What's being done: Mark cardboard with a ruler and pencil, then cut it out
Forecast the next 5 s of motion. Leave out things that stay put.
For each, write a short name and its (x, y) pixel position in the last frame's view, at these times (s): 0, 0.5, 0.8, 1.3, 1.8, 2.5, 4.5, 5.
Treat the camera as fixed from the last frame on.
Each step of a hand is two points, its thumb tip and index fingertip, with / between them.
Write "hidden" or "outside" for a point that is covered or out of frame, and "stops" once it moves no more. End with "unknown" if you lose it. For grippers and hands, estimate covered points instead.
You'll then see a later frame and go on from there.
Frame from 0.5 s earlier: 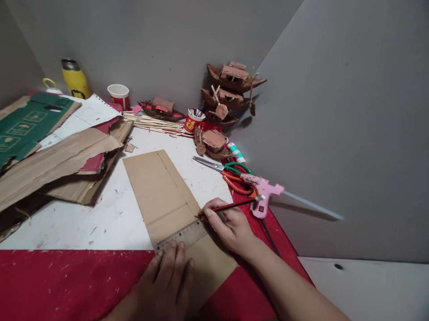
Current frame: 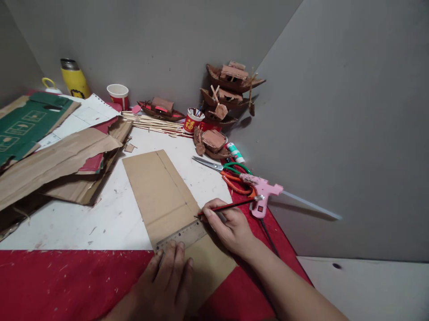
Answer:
clear plastic ruler: (182, 238) (185, 238) (184, 243) (186, 243) (185, 233) (173, 200) (156, 181) (157, 181)
red pencil: (229, 206) (248, 212) (240, 219) (240, 212) (221, 222) (221, 220) hidden hidden
tan cardboard rectangle with pencil lines: (173, 220) (173, 220) (173, 220) (173, 220) (173, 220) (173, 205) hidden hidden
left hand: (191, 298)/(190, 263) (196, 301)/(189, 262) (186, 289)/(189, 264) (167, 262)/(181, 245) (134, 216)/(141, 211) (154, 224)/(159, 193) (152, 188)/(162, 167) (169, 214)/(165, 177)
right hand: (207, 209)/(203, 219) (219, 199)/(210, 195) (218, 198)/(215, 189) (224, 194)/(217, 187) (209, 214)/(207, 207) (206, 221)/(206, 200) unknown

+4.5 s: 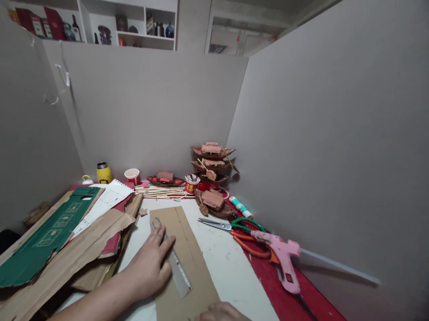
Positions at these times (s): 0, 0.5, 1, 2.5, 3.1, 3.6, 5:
clear plastic ruler: (170, 255) (171, 255) (169, 255) (166, 239) (170, 246) (175, 250) (175, 249)
red pencil: hidden hidden outside hidden outside (246, 261) (244, 265)
left hand: (166, 265)/(174, 237) (187, 301)/(178, 249) (185, 277)/(171, 233) (173, 254)/(172, 233) (182, 273)/(178, 241) (188, 283)/(185, 247) (189, 284)/(186, 248)

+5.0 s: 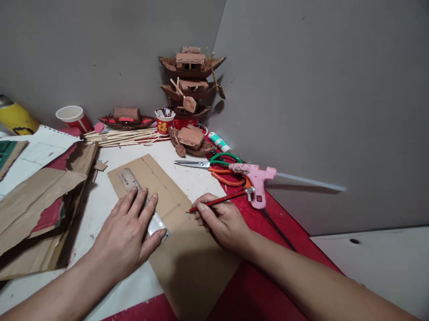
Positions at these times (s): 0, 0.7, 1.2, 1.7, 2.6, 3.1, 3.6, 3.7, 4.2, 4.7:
left hand: (163, 230)/(156, 197) (151, 226)/(151, 194) (152, 222)/(145, 188) (159, 228)/(146, 192) (158, 218)/(142, 185) (160, 213)/(141, 180) (162, 210)/(141, 180) (163, 211)/(142, 181) (163, 210)/(141, 179) (156, 203)/(144, 178)

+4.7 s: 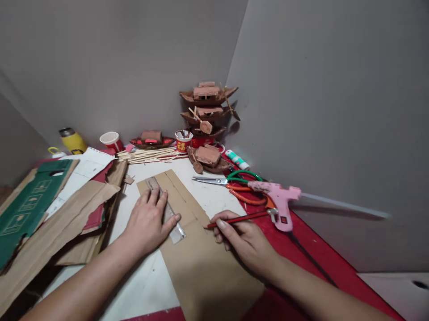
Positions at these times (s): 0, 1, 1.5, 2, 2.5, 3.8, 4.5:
clear plastic ruler: (166, 209) (164, 216) (162, 218) (168, 238) (185, 268) (174, 300) (174, 299)
red pencil: (241, 218) (251, 219) (251, 218) (246, 220) (259, 217) (259, 248) (263, 260)
tan cardboard rectangle with pencil lines: (187, 236) (187, 236) (187, 236) (187, 236) (187, 236) (187, 236) (184, 259)
left hand: (178, 215)/(167, 191) (156, 220)/(170, 205) (173, 222)/(178, 216) (180, 237)/(181, 230) (193, 262)/(199, 244) outside/(202, 301) outside/(205, 291)
right hand: (218, 220)/(212, 228) (224, 218)/(217, 225) (223, 219)/(221, 229) (220, 221)/(216, 229) (225, 217)/(222, 226) (228, 236)/(217, 231) (227, 247)/(214, 240)

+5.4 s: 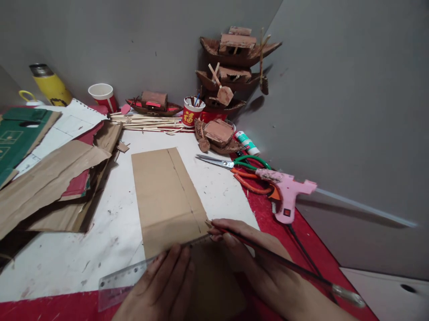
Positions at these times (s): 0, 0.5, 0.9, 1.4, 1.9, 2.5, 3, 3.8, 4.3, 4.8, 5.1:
red pencil: (278, 259) (262, 240) (259, 241) (258, 241) (256, 236) (255, 232) (277, 238) (268, 235) (212, 237) (171, 232) (167, 230)
left hand: (183, 291)/(195, 267) (184, 291)/(192, 266) (182, 290)/(193, 265) (182, 291)/(194, 265) (183, 293)/(194, 265) (182, 293)/(194, 266) (185, 292)/(193, 265) (187, 299)/(194, 269) (187, 308)/(192, 273) (188, 304)/(192, 272) (186, 304)/(190, 279)
right hand: (226, 239)/(213, 227) (218, 232)/(210, 239) (216, 233)/(210, 242) (215, 235)/(213, 246) (215, 231)/(213, 244) (215, 229)/(214, 243) (225, 229)/(219, 237) (219, 227)/(217, 230) (175, 250)/(178, 261) (148, 255)/(152, 264) (146, 254)/(149, 264)

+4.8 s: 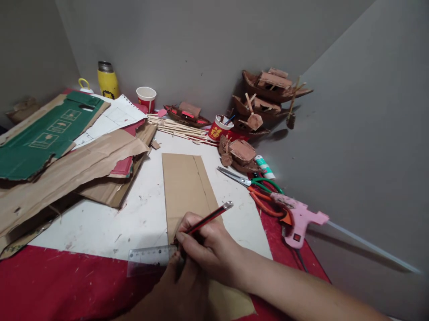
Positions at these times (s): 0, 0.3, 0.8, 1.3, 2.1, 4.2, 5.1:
clear plastic ruler: (180, 258) (179, 259) (177, 259) (177, 258) (178, 257) (136, 207) (136, 207)
red pencil: (202, 223) (198, 220) (212, 211) (236, 211) (277, 221) (261, 255) (344, 297)
left hand: (204, 292)/(208, 266) (203, 291)/(205, 272) (203, 295)/(210, 267) (203, 295)/(207, 265) (212, 316)/(209, 265) (184, 222)/(164, 193) (220, 285)/(195, 269)
right hand: (180, 237)/(183, 246) (178, 237)/(180, 245) (195, 228)/(200, 238) (216, 224)/(220, 234) (239, 222)/(239, 232) (243, 243)/(232, 225) (302, 289)/(250, 246)

